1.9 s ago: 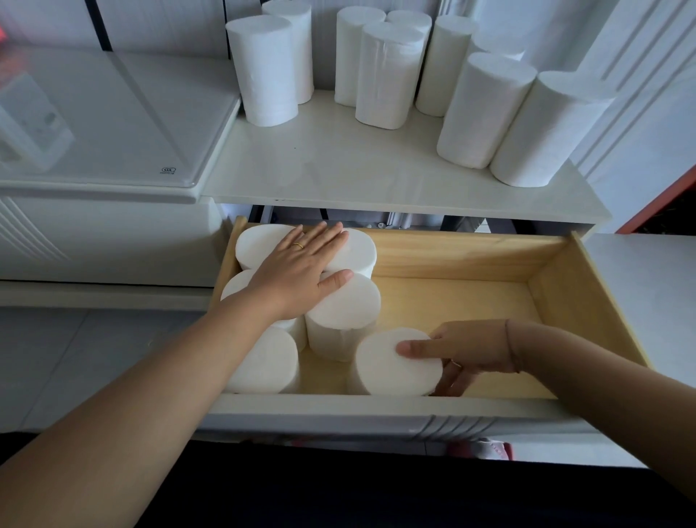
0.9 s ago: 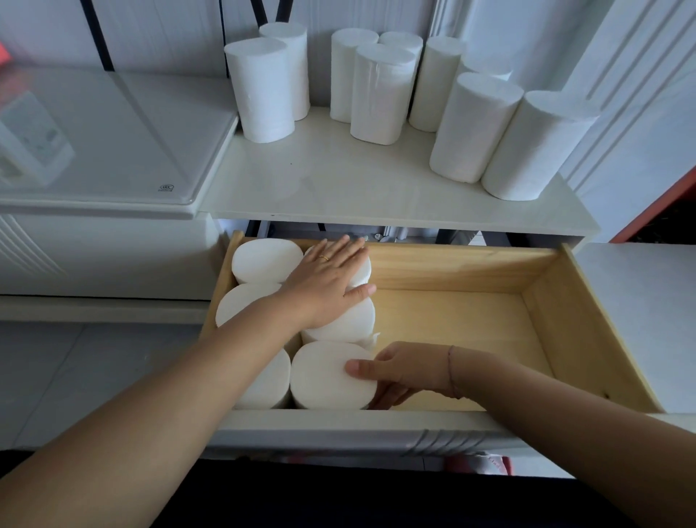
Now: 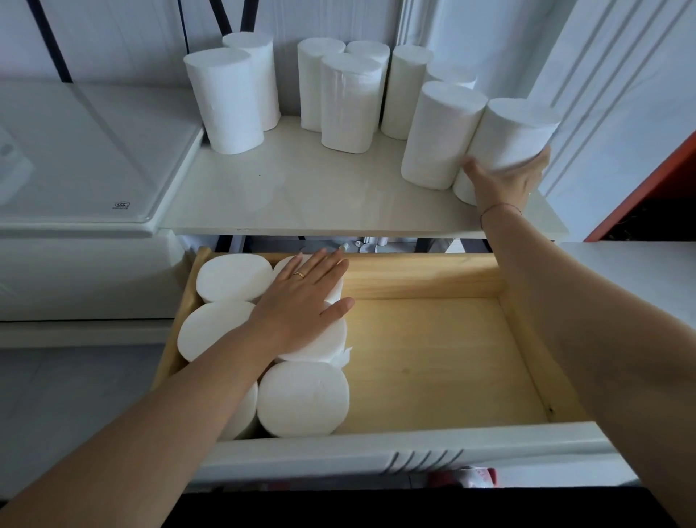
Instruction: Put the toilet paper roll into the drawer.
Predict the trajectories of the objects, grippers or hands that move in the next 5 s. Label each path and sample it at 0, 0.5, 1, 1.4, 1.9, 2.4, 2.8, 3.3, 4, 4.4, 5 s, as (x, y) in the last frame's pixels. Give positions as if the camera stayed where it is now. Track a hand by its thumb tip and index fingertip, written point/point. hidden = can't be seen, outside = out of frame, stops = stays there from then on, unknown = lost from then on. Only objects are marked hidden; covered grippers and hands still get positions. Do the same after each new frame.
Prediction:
white toilet paper roll: (502, 148) (471, 186) (418, 272) (402, 306) (398, 309) (383, 307) (375, 297) (374, 297) (380, 294) stops
left hand: (349, 295)/(346, 251) (349, 297)/(345, 249) (351, 296)/(345, 252) (350, 296)/(347, 249) (351, 296)/(346, 249) (351, 296)/(346, 249) (351, 295)/(346, 250) (354, 297)/(355, 254) (360, 297)/(361, 254) stops
right hand: (466, 157)/(538, 143) (440, 212)/(480, 181) (400, 311)/(401, 261) (395, 342)/(408, 274) (397, 322)/(413, 271) (386, 292)/(394, 298) (373, 280)/(387, 289) (372, 275)/(378, 283) (427, 196)/(454, 187) (407, 149)/(458, 136) (409, 155)/(446, 138)

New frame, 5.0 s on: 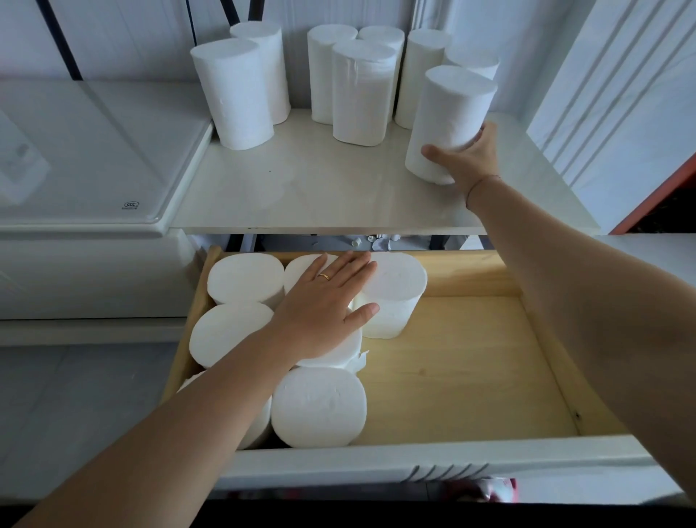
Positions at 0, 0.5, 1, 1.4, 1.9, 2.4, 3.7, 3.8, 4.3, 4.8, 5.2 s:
white toilet paper roll: (449, 123) (459, 161) (496, 250) (464, 299) (469, 304) (455, 315) (395, 349) stops
white toilet paper roll: (469, 62) (469, 62) (469, 62) (469, 62) (469, 62) (469, 62) (469, 62) (469, 62) (469, 62) (457, 96) (458, 109)
left hand: (374, 298)/(375, 252) (373, 298)/(374, 253) (373, 299)/(375, 254) (373, 298)/(374, 253) (373, 299)/(374, 252) (373, 298)/(374, 252) (402, 301)/(405, 257) (407, 300)/(409, 256) (415, 291)/(418, 246) stops
right hand: (425, 146)/(466, 128) (438, 196)/(454, 156) (480, 293)/(474, 239) (461, 333)/(455, 277) (474, 340)/(461, 289) (473, 296)/(455, 291) (398, 323)/(397, 344) (401, 317)/(404, 330) (448, 144)/(489, 127) (431, 117)/(474, 91) (431, 145)/(458, 113)

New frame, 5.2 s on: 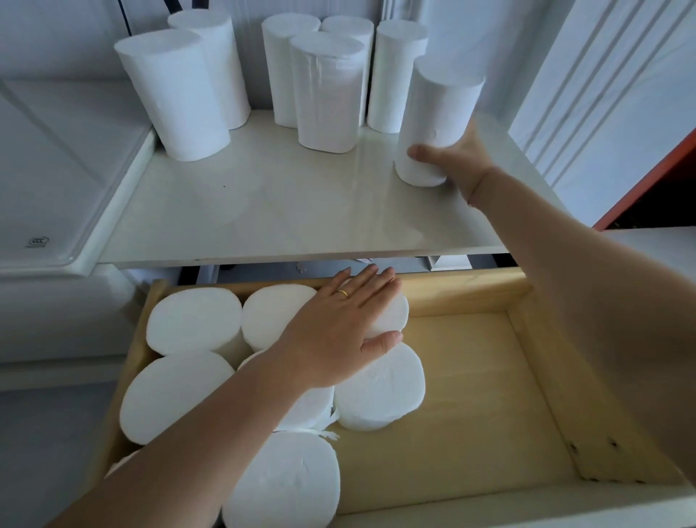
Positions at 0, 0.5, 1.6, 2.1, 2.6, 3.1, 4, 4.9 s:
white toilet paper roll: (437, 121) (482, 193) (461, 341) (471, 357) (469, 378) (448, 461) (389, 458) (391, 464)
left hand: (398, 325)/(399, 269) (397, 324)/(397, 270) (392, 337)/(386, 276) (392, 337)/(387, 276) (391, 335)/(386, 276) (393, 337)/(388, 279) (369, 356)/(373, 297) (295, 303)/(275, 240)
right hand: (407, 153)/(436, 114) (442, 236)/(450, 188) (449, 380)/(452, 300) (481, 346)/(449, 302) (470, 329)/(460, 323) (470, 444)/(458, 430) (404, 445)/(406, 434) (336, 175)/(371, 151)

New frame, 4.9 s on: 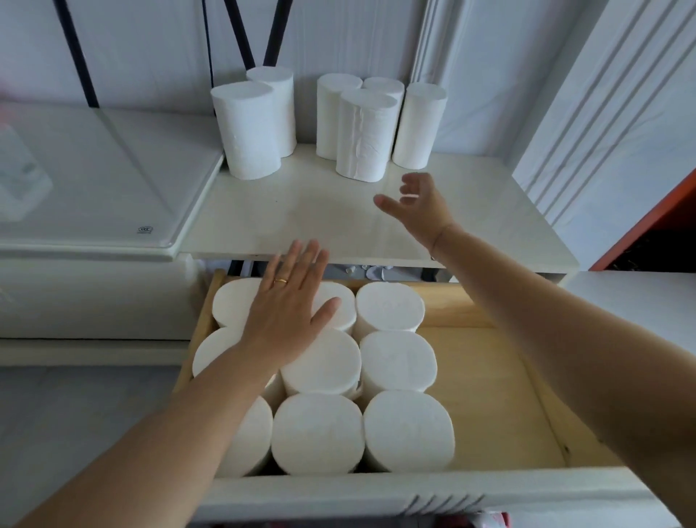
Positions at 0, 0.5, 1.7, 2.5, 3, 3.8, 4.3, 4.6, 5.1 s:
white toilet paper roll: (365, 136) (364, 135) (415, 205) (463, 316) (460, 327) (449, 326) (451, 324) (452, 324) (450, 332)
left hand: (335, 293)/(322, 243) (330, 286)/(312, 239) (352, 299)/(338, 249) (422, 324)/(414, 281) (421, 324)/(415, 280) (426, 327)/(419, 282) (444, 341)/(447, 296) (442, 338)/(434, 288) (367, 296)/(362, 243)
right hand: (373, 197)/(399, 181) (357, 152)/(399, 139) (399, 237)/(414, 199) (463, 353)/(453, 302) (462, 362)/(457, 311) (456, 300)/(452, 317) (452, 296)/(445, 317) (457, 295)/(451, 320) (364, 237)/(381, 219)

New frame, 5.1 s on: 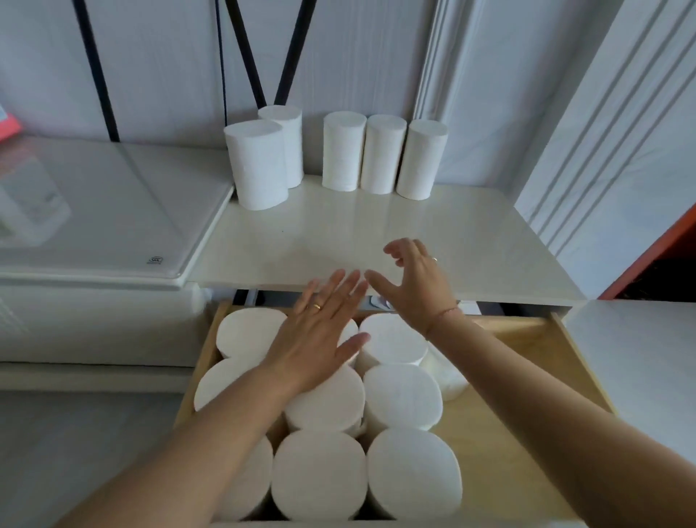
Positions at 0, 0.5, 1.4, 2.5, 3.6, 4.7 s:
white toilet paper roll: (258, 164) (258, 164) (265, 167) (442, 266) (536, 349) (505, 373)
left hand: (368, 328)/(363, 275) (288, 274)/(263, 243) (288, 274)/(265, 246) (393, 342)/(387, 295) (439, 368)/(436, 321) (440, 368)/(439, 323)
right hand: (366, 269)/(382, 250) (251, 201)/(292, 172) (245, 185)/(287, 162) (412, 297)/(451, 256) (529, 393)/(520, 324) (503, 356)/(502, 326)

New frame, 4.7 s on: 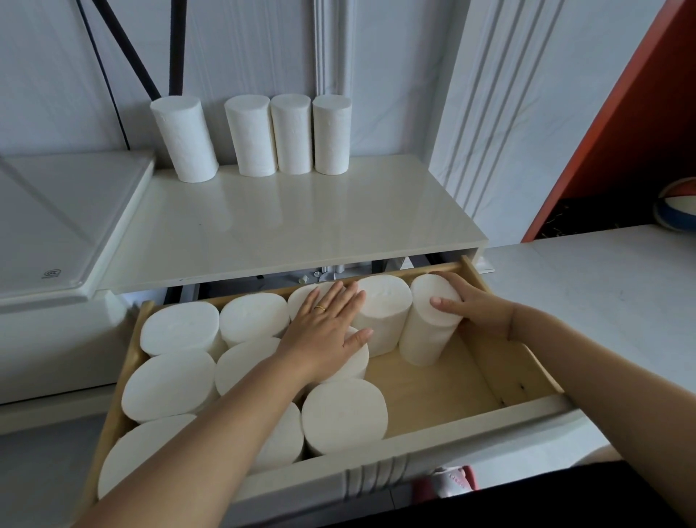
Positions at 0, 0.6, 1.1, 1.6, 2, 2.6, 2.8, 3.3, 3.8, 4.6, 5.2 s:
white toilet paper roll: (432, 318) (402, 356) (393, 357) (402, 354) stops
white toilet paper roll: (186, 139) (186, 139) (186, 139) (186, 139) (186, 139) (186, 139) (182, 136) (185, 145) (227, 185) (367, 256) (425, 277)
left hand: (367, 324)/(363, 283) (373, 330)/(368, 286) (381, 340)/(371, 289) (319, 289)/(302, 245) (231, 253)/(212, 235) (222, 251)/(206, 237) (221, 252)/(207, 240) (219, 252)/(206, 241) (230, 252)/(211, 233) (376, 318)/(350, 253) (428, 329)/(406, 268)
right hand: (424, 302)/(424, 277) (401, 321)/(414, 346) (393, 324)/(403, 341) (363, 280)/(381, 266) (241, 218)/(265, 184) (178, 165)/(223, 138) (170, 158)/(218, 132) (179, 167)/(211, 137) (223, 219)/(248, 176) (346, 292)/(382, 232) (405, 308)/(426, 241)

